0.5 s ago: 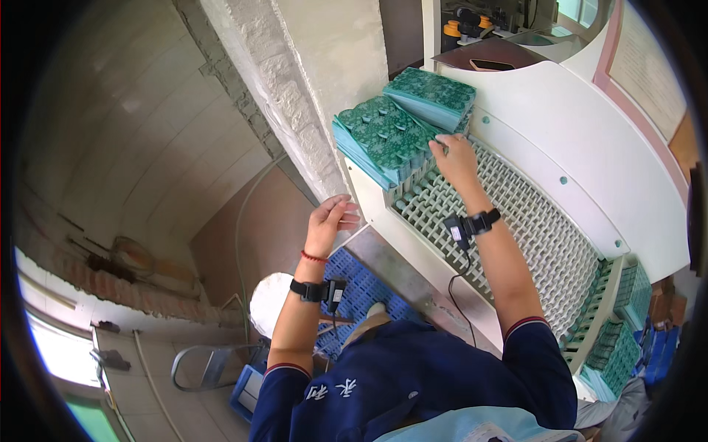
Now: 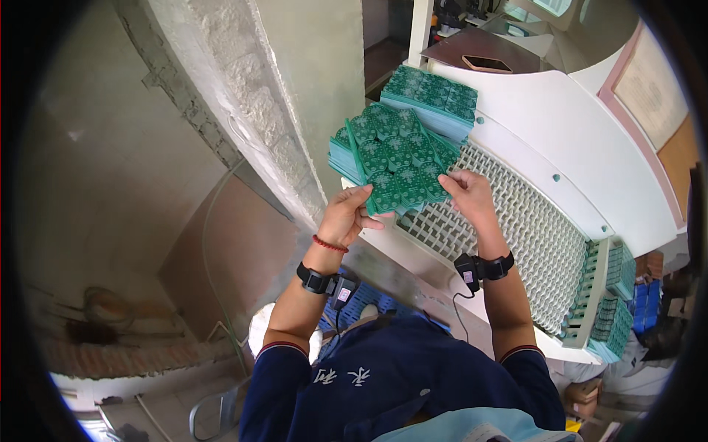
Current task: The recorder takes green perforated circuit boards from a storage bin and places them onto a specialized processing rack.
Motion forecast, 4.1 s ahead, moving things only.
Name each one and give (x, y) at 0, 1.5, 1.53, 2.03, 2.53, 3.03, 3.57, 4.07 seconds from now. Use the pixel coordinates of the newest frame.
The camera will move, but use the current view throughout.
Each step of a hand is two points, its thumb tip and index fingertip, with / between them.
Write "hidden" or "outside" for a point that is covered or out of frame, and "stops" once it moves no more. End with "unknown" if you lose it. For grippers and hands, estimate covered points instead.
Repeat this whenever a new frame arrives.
bunch of green circuit boards: (400, 164) (509, 229) (518, 234) (548, 257) (562, 266) (486, 204) (401, 159) (426, 188)
green circuit board: hidden (489, 214) (486, 213) (489, 212) (495, 198) (498, 189) (501, 181) (501, 181)
green circuit board: hidden hidden hidden (544, 230) (546, 215) stops
left hand: (366, 188)/(381, 195) (473, 224)/(471, 225) (469, 221)/(467, 222) (471, 253)/(483, 227) (480, 245)/(486, 215) (376, 203)/(352, 183) (394, 211)/(364, 185) (371, 220)/(379, 211)
right hand: (443, 181)/(447, 186) (528, 268)/(524, 269) (530, 268)/(526, 269) (562, 288)/(558, 290) (573, 301)/(569, 299) (524, 236)/(520, 230) (445, 181)/(442, 185) (469, 216)/(462, 219)

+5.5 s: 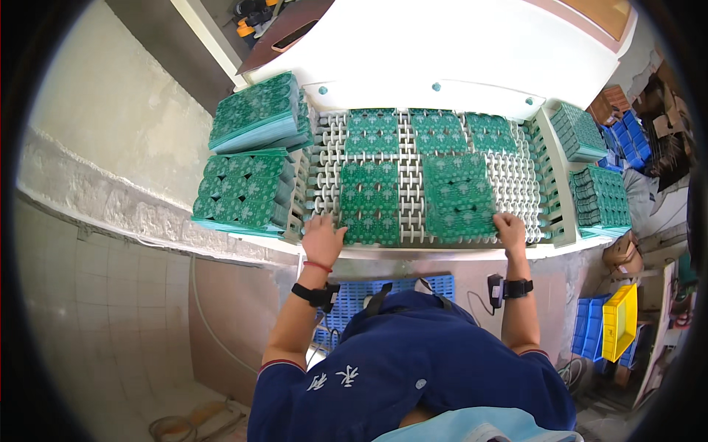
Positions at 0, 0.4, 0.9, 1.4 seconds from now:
bunch of green circuit boards: (459, 196) (515, 192) (473, 187) (243, 183)
green circuit board: (370, 202) (370, 194) (365, 188) (365, 188)
left hand: (348, 233)/(336, 222) (368, 243)/(361, 216) (349, 253)/(339, 231) (284, 269)/(277, 261)
right hand: (499, 220)/(497, 221) (545, 215)/(546, 215) (513, 196)/(507, 194) (284, 148)/(289, 146)

